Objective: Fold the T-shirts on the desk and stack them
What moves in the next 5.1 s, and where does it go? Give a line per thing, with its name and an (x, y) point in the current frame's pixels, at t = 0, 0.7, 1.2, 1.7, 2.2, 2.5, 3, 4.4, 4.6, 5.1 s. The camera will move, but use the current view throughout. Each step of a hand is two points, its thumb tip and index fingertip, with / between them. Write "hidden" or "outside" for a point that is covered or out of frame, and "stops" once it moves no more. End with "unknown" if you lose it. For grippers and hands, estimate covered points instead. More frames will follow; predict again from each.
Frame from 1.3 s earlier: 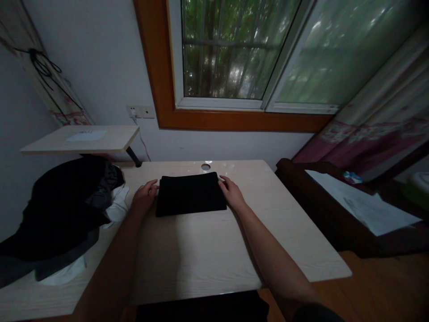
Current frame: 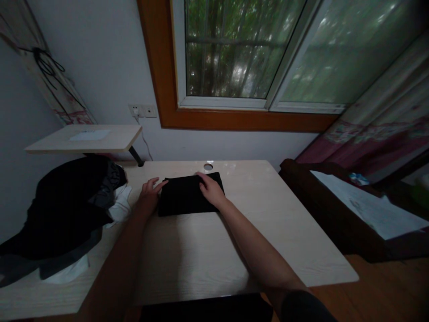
left hand: (155, 192)/(166, 181) (155, 194)/(167, 181) (156, 193)/(167, 182) (155, 194)/(167, 181) (155, 194)/(167, 181) (155, 194)/(167, 181) (155, 193)/(167, 182) (157, 192)/(167, 182) (156, 190)/(165, 179) (182, 189)/(187, 180)

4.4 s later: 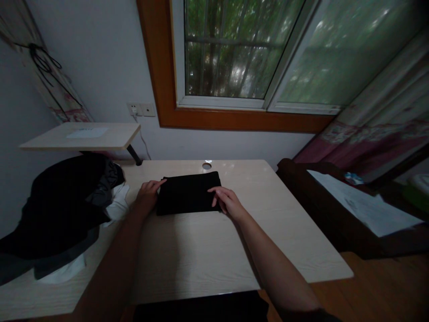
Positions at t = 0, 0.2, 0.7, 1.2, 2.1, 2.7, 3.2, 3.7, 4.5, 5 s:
plain black folded T-shirt: (191, 193) (191, 193) (191, 193) (191, 193) (193, 193) (210, 195) stops
left hand: (155, 191)/(166, 181) (155, 189)/(164, 178) (181, 188)/(186, 179) (175, 185)/(177, 178) (161, 182)/(164, 177) (162, 185)/(164, 178) (163, 186)/(166, 180) (163, 187)/(167, 182) (197, 198)/(201, 186) (189, 194)/(191, 182)
right hand: (217, 190)/(209, 191) (220, 187)/(213, 188) (203, 188)/(201, 177) (201, 183)/(202, 175) (212, 182)/(213, 177) (234, 189)/(239, 188) (240, 186)/(238, 185) (180, 225)/(175, 209) (210, 195)/(206, 186) (239, 186)/(234, 182)

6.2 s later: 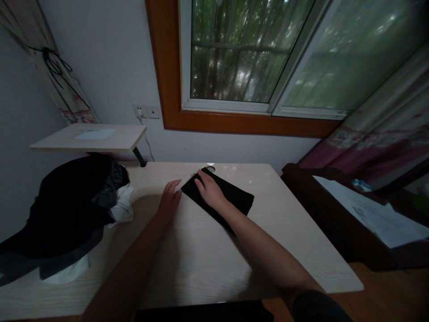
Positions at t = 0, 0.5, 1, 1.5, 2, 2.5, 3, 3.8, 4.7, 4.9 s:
plain black folded T-shirt: (223, 193) (222, 198) (250, 192) (277, 198) (282, 197) stops
right hand: (195, 181)/(196, 172) (181, 202)/(177, 190) (209, 181)/(211, 175) (238, 181)/(240, 176) (234, 188)/(236, 181) (235, 192)/(236, 183) (243, 186)/(243, 178) (233, 196)/(229, 188) (246, 185)/(249, 178) (246, 185)/(250, 179)

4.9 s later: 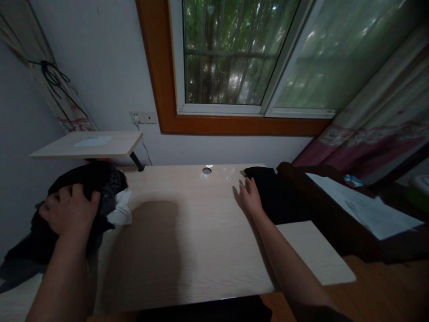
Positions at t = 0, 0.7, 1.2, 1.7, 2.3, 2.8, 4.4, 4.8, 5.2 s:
black T-shirt with yellow and white print: (71, 207) (110, 191) (178, 216) (192, 228) (209, 217) (206, 209) (207, 211) (200, 216) (194, 216)
left hand: (96, 191)/(78, 190) (109, 175)/(99, 170) (174, 191)/(177, 196) (196, 215)/(196, 195) (193, 222)/(194, 219) (154, 190)/(154, 190) (183, 213)/(187, 203) (165, 205)/(170, 203) (159, 203)/(166, 200)
right hand: (241, 185)/(245, 179) (237, 188)/(233, 186) (234, 190)/(230, 191) (207, 212)/(209, 210) (235, 188)/(230, 191) (239, 186)/(237, 189) (246, 183)/(234, 188) (242, 186)/(233, 185) (219, 205)/(217, 188)

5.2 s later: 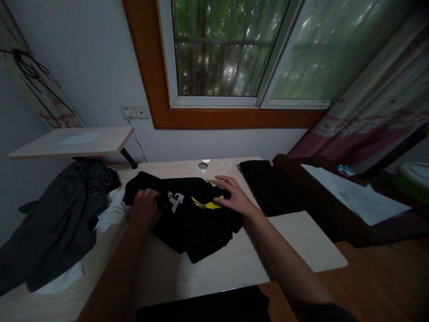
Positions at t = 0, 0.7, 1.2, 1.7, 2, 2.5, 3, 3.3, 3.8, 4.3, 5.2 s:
black T-shirt with yellow and white print: (190, 212) (188, 214) (191, 204) (188, 207) (189, 210) (189, 208) (189, 208) (192, 215) (202, 228) (197, 246) (193, 239)
left hand: (154, 201)/(161, 197) (156, 201)/(163, 198) (156, 202)/(162, 199) (156, 201)/(161, 196) (155, 202)/(158, 201) (158, 201)/(159, 198) (154, 199)/(153, 203) (169, 215)/(165, 224) (201, 246)/(210, 250) (177, 192)/(182, 189) (156, 191)/(158, 184)
right hand: (215, 199)/(213, 183) (210, 200)/(206, 194) (229, 158)/(227, 155) (221, 184)/(219, 181) (220, 195)/(217, 189) (214, 193)/(213, 190) (222, 201)/(225, 205) (223, 196)/(226, 195) (205, 194)/(202, 188) (188, 227)/(180, 219) (228, 202)/(230, 195)

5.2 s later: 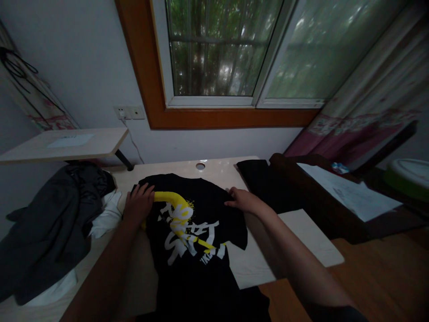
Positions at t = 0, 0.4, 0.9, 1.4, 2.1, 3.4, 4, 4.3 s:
black T-shirt with yellow and white print: (191, 241) (190, 241) (191, 237) (191, 236) (195, 236) (197, 233) (192, 229) (186, 215)
left hand: (153, 194)/(154, 186) (150, 194)/(152, 186) (146, 193)/(149, 185) (146, 192)/(148, 183) (140, 189)/(142, 183) (157, 204)/(160, 203) (153, 213)/(155, 200) (153, 196)/(153, 187)
right hand: (226, 203)/(228, 195) (230, 194)/(233, 192) (237, 175)/(240, 172) (249, 177)/(242, 171) (211, 201)/(209, 191) (219, 190)/(215, 189) (231, 196)/(226, 191) (223, 182)/(220, 177)

